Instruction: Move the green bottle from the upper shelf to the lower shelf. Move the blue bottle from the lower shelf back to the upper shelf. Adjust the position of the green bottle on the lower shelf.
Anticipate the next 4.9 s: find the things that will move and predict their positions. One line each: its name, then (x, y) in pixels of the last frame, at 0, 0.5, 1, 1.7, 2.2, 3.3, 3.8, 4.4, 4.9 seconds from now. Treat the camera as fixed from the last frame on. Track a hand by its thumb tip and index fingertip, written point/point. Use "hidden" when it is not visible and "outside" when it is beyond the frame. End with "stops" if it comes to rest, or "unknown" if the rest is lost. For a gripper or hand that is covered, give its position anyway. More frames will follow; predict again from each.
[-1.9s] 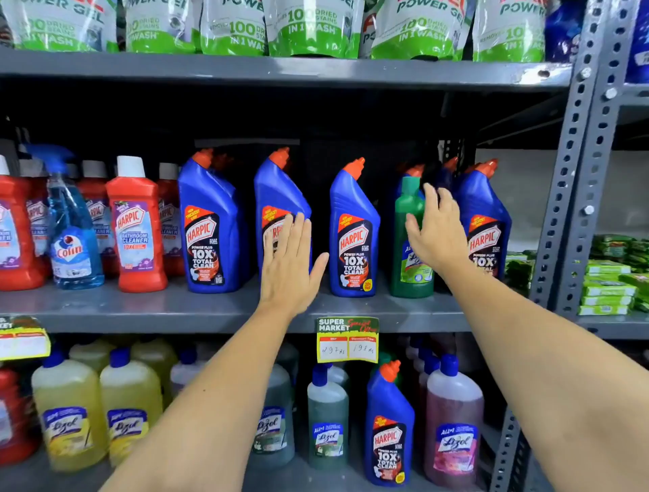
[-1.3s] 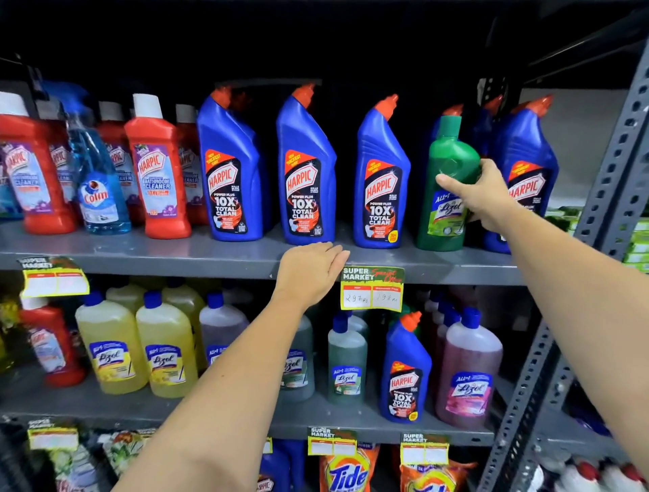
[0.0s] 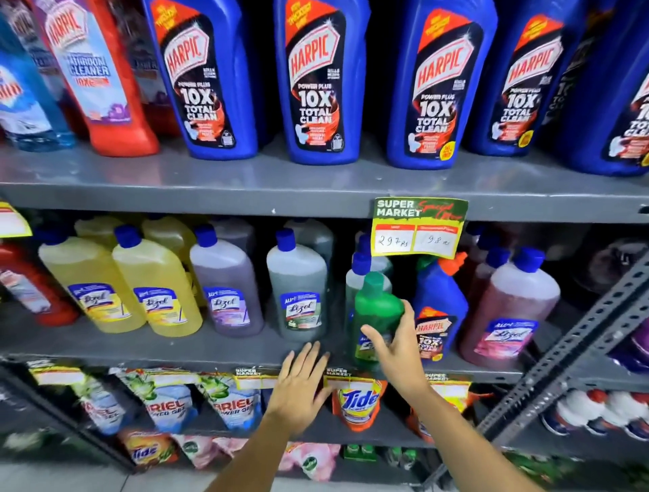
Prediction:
blue Harpic toilet cleaner bottle: (438, 307) (438, 307) (439, 312) outside (631, 27) (572, 45) (569, 41) (552, 86) (552, 86)
left hand: (330, 378)/(322, 364) (328, 386)/(322, 361) (334, 383)/(322, 361) (384, 202)/(372, 166) (380, 193)/(365, 178) (379, 192)/(365, 176) (379, 191)/(368, 177) (330, 360)/(332, 346) (328, 391)/(327, 359)
right hand: (363, 328)/(387, 302) (430, 324)/(455, 312) (398, 332)/(458, 312) (474, 282)/(578, 232) (512, 109)/(600, 85) (484, 132)/(593, 83) (486, 131)/(596, 82) (417, 315)/(432, 297) (343, 346)/(391, 321)

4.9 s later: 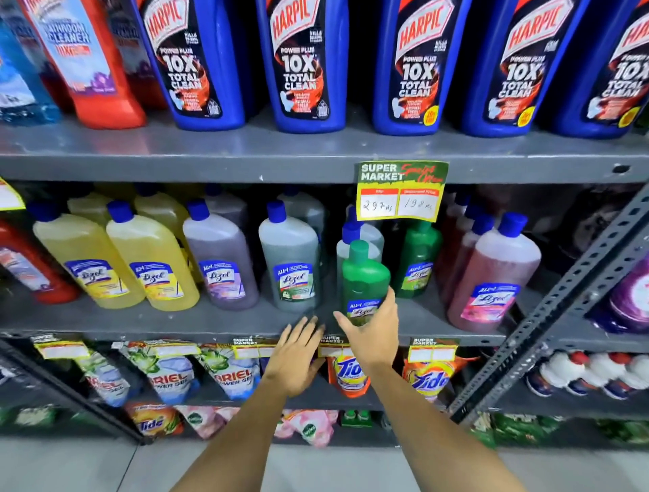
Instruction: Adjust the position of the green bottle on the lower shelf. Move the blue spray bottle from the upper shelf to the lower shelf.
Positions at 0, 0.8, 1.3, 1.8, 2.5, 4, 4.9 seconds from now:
green Lizol bottle: (363, 286) (420, 280) (420, 278) (422, 280) hidden hidden hidden
blue Colin spray bottle: (14, 73) (14, 73) (14, 73) (14, 73) (14, 73) outside outside
left hand: (322, 356)/(321, 327) (319, 365)/(320, 328) (324, 358)/(321, 325) (332, 339)/(322, 314) (34, 235)/outside outside (10, 317)/(33, 296)
right hand: (335, 312)/(381, 289) (390, 308)/(432, 289) (391, 307)/(434, 284) (394, 310)/(446, 290) (151, 169)/(150, 111) outside outside

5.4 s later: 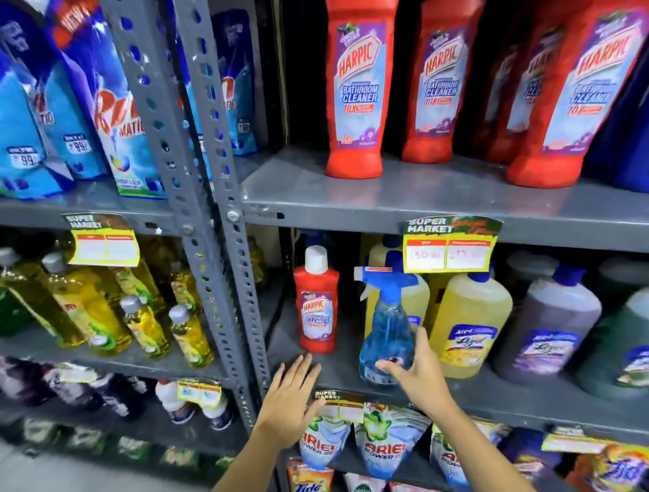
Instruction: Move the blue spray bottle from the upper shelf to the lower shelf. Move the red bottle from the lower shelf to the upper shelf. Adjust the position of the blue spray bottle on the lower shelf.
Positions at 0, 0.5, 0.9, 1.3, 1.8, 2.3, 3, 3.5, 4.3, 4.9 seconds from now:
red Harpic bathroom cleaner bottle: (316, 302) (316, 302) (316, 302) (318, 302) (346, 313) (520, 15) (462, 80) stops
left hand: (321, 396)/(314, 376) (321, 399)/(313, 375) (321, 400)/(311, 377) (325, 402)/(313, 364) (319, 389)/(311, 351) (362, 213)/(346, 170) (373, 218)/(349, 192) (370, 220)/(348, 192) (371, 221)/(348, 195) (340, 356)/(333, 323)
right hand: (378, 366)/(397, 329) (378, 364)/(401, 332) (319, 341)/(329, 314) (304, 321)/(328, 299) (325, 344)/(346, 315) (464, 73)/(490, 35) (430, 143)/(526, 95) (409, 150)/(472, 115) (409, 146)/(476, 120) (436, 313)/(438, 308)

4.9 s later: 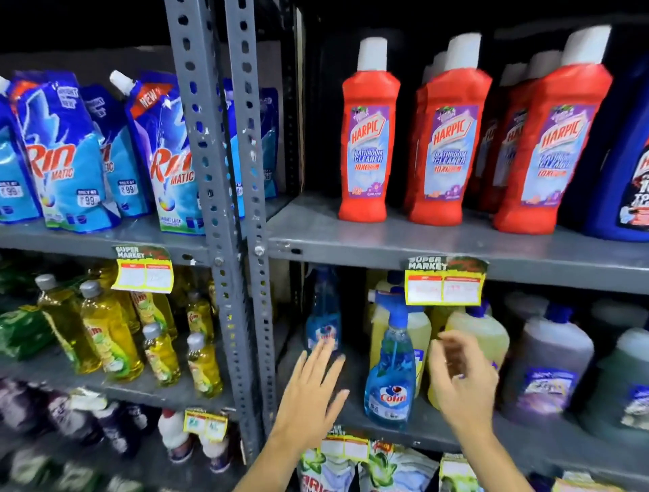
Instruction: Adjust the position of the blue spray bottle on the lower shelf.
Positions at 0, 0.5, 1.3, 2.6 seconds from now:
blue Colin spray bottle: (391, 363) (389, 364) (320, 333) (319, 331)
left hand: (348, 387)/(341, 355) (330, 443)/(321, 416) (327, 445)/(320, 413) (326, 444)/(321, 407)
right hand: (435, 343)/(437, 338) (381, 410)/(401, 379) (320, 379)/(336, 354) (317, 376)/(335, 353)

